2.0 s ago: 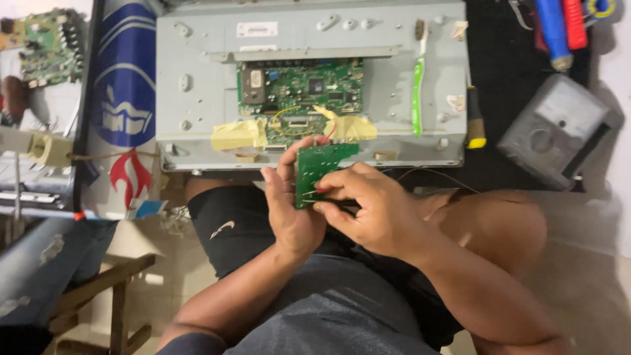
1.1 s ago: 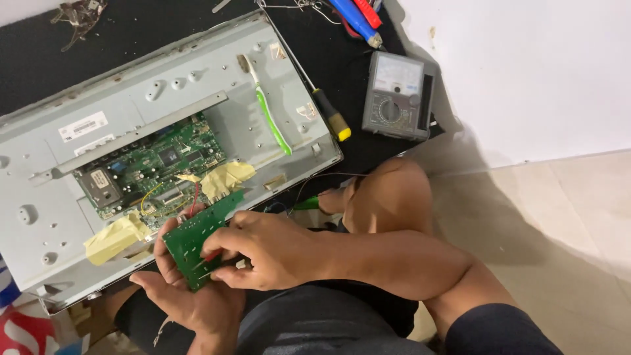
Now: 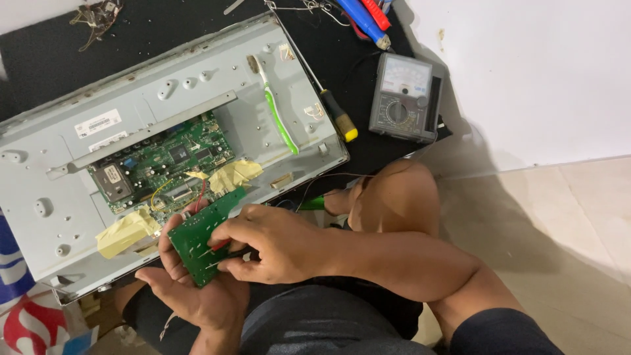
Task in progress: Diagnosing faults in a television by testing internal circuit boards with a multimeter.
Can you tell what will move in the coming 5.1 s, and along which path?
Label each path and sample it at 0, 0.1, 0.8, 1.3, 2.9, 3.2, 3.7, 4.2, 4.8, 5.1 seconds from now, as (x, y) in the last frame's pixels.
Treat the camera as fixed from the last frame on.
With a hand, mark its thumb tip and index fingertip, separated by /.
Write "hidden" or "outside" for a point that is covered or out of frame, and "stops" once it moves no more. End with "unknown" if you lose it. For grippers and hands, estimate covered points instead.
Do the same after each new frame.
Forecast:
small green circuit board: (202, 239) (195, 242) (179, 261) (174, 271) (215, 222) (218, 222) (192, 227) (222, 224) (142, 132) (219, 132)
red multimeter probe: (221, 245) (214, 249) (201, 228) (192, 214) (231, 177) (232, 167) (214, 177) (279, 141) (297, 88) (311, 86)
black multimeter probe: (240, 255) (235, 259) (223, 241) (217, 240) (246, 203) (251, 194) (237, 202) (296, 160) (308, 114) (322, 111)
left hand: (142, 276)/(181, 218) (137, 279)/(175, 219) (152, 261)/(158, 224) (148, 268)/(148, 234) unknown
right hand: (230, 269)/(218, 243) (226, 274)/(212, 249) (206, 253)/(198, 232) (224, 298)/(189, 208) (241, 249)/(223, 172) (240, 260)/(230, 164) (226, 275)/(210, 166) (285, 188)/(269, 135) (293, 122)/(297, 80) (299, 120)/(298, 80)

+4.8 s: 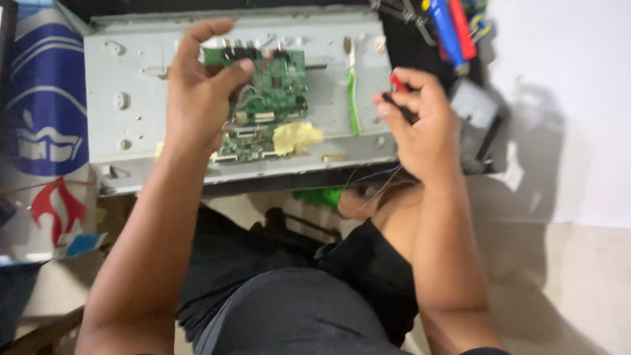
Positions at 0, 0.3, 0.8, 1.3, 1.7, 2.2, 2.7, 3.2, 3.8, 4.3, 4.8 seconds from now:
small green circuit board: (264, 84) (322, 102) (300, 125) (310, 130) (361, 116) stops
red multimeter probe: (398, 84) (411, 85) (372, 98) (369, 96) (356, 107) (327, 133) (398, 120) (408, 120) (370, 145) (432, 107) (398, 124)
black multimeter probe: (399, 107) (412, 108) (378, 116) (374, 115) (365, 134) (330, 164) (276, 146) (260, 147) (289, 145) (312, 143) (313, 130)
left hand: (248, 73)/(228, 33) (298, 105)/(286, 82) (330, 149)/(315, 119) (326, 155)/(314, 136) (328, 171)/(316, 143) (322, 171)/(324, 157) (291, 146)/(285, 134) (281, 140)/(273, 129) (291, 124)/(297, 113) (329, 137)/(325, 130) (330, 123)/(321, 119)
right hand: (384, 111)/(401, 77) (390, 110)/(401, 78) (363, 121)/(372, 97) (359, 118)/(368, 103) (368, 125)/(356, 102) (361, 155)/(329, 124) (414, 107)/(401, 111) (420, 102)/(418, 89) (382, 114)/(384, 101) (400, 97)/(402, 90) (383, 136)/(391, 113)

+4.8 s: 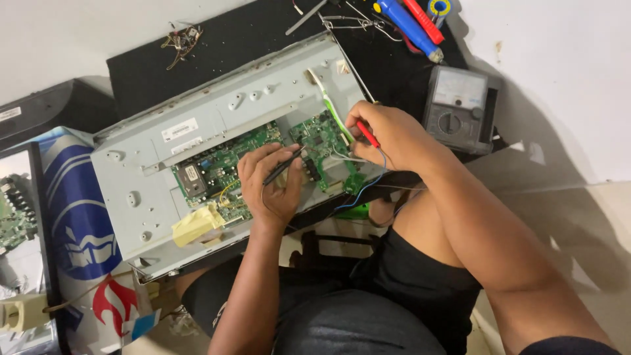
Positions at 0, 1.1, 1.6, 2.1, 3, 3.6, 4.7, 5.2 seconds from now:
red multimeter probe: (367, 133) (347, 136) (348, 139) (349, 139) (350, 134) stops
black multimeter probe: (282, 167) (292, 172) (297, 172) (298, 175) (299, 171) (296, 174) stops
left hand: (297, 155)/(287, 155) (306, 162)/(303, 158) (313, 163)/(310, 159) (314, 166)/(312, 162) (315, 163)/(312, 159) (311, 163)/(307, 160) stops
right hand: (355, 148)/(356, 124) (337, 147)/(336, 145) (338, 147)/(338, 145) (339, 146)/(339, 145) (337, 145)/(338, 144) (332, 149)/(332, 144) stops

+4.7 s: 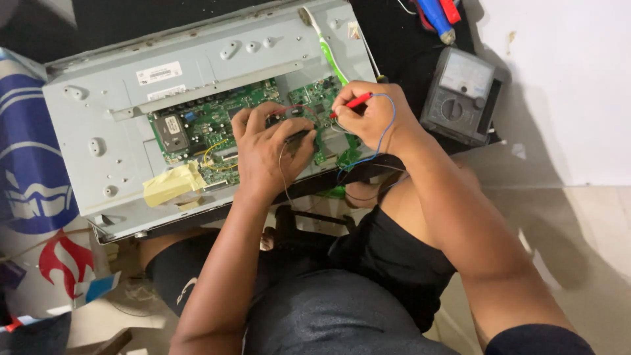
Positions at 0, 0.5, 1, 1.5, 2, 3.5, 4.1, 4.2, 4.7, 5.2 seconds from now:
small green circuit board: (318, 113) (318, 113) (318, 113) (318, 113) (318, 113) (309, 112) (280, 126) (288, 125) (330, 119) (330, 119)
red multimeter probe: (353, 104) (352, 104) (349, 102) (357, 98) (344, 109) (306, 117) (299, 124) (313, 135) (370, 85) (369, 93)
black multimeter probe: (296, 136) (294, 135) (292, 134) (293, 137) (287, 136) (268, 141) (272, 141) (279, 139) (286, 133) (307, 132)
left hand: (315, 127)/(311, 123) (312, 128)/(309, 124) (308, 126)/(306, 123) (307, 129)/(305, 126) (299, 128)/(297, 123) (245, 173)/(284, 121) (277, 151)/(279, 134) (288, 140)/(289, 123) (305, 135)/(301, 123) (322, 129)/(319, 120)
right hand: (339, 113)/(339, 111) (338, 113)/(338, 110) (336, 112)/(336, 111) (337, 106)/(334, 99) (333, 118)/(328, 112) (296, 150)/(300, 132) (284, 147)/(281, 134) (300, 137)/(292, 121) (355, 85)/(349, 78) (357, 96)/(353, 94)

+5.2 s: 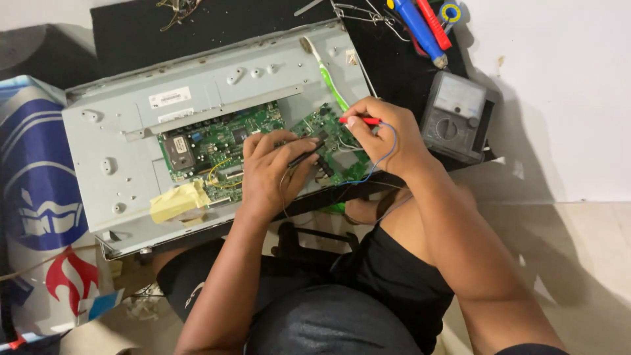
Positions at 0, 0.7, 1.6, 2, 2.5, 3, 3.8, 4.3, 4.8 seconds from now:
small green circuit board: (331, 141) (331, 141) (331, 141) (331, 141) (328, 146) (337, 132) (340, 121) (331, 117) (324, 126)
red multimeter probe: (362, 120) (355, 129) (355, 130) (361, 126) (362, 121) (381, 106) (386, 106) (376, 107) (370, 115)
black multimeter probe: (304, 156) (300, 159) (297, 153) (299, 152) (289, 155) (279, 151) (288, 144) (286, 147) (273, 150)
left hand: (318, 154)/(315, 145) (319, 149)/(317, 142) (315, 147)/(308, 142) (313, 148)/(309, 139) (304, 146)/(299, 132) (292, 147)/(289, 129) (305, 144)/(299, 127) (316, 152)/(298, 127) (282, 144)/(287, 127)
right hand: (351, 123)/(347, 121) (346, 133)/(343, 128) (345, 134)/(342, 129) (343, 126)/(333, 121) (341, 135)/(344, 118) (360, 120)/(366, 99) (359, 121)/(375, 96) (344, 127)/(364, 110) (352, 145)/(358, 118)

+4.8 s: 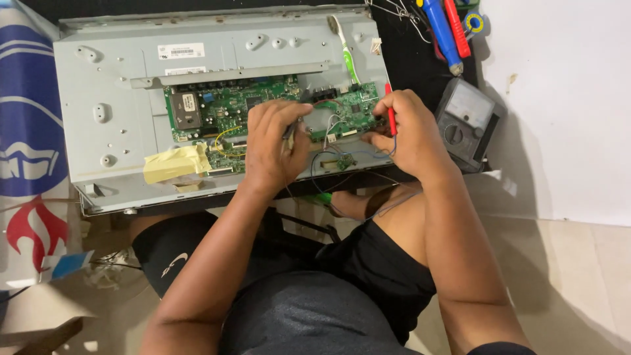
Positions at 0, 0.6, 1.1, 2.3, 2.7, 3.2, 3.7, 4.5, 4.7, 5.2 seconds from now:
small green circuit board: (343, 112) (336, 116) (332, 127) (349, 133) stops
red multimeter probe: (390, 110) (383, 122) (367, 141) (377, 103) (358, 122) (370, 98) (379, 122) (402, 121) (395, 128) (392, 133)
black multimeter probe: (292, 126) (286, 117) (294, 123) (305, 123) (321, 120) (338, 117) (322, 138) (332, 138) (327, 141) (335, 134)
left hand: (301, 123)/(311, 105) (290, 123)/(298, 106) (301, 125)/(307, 107) (316, 124)/(322, 107) (294, 127)/(290, 125) (329, 130)/(332, 116) (337, 129)/(346, 113) (351, 131)/(354, 121) stops
right hand: (366, 138)/(378, 112) (360, 141)/(367, 127) (349, 159)/(358, 146) (355, 119)/(354, 102) (350, 159)/(341, 123) (361, 152)/(355, 107) (364, 159)/(367, 114) (389, 119)/(388, 92) (385, 127)/(382, 114) (382, 132)/(381, 122)

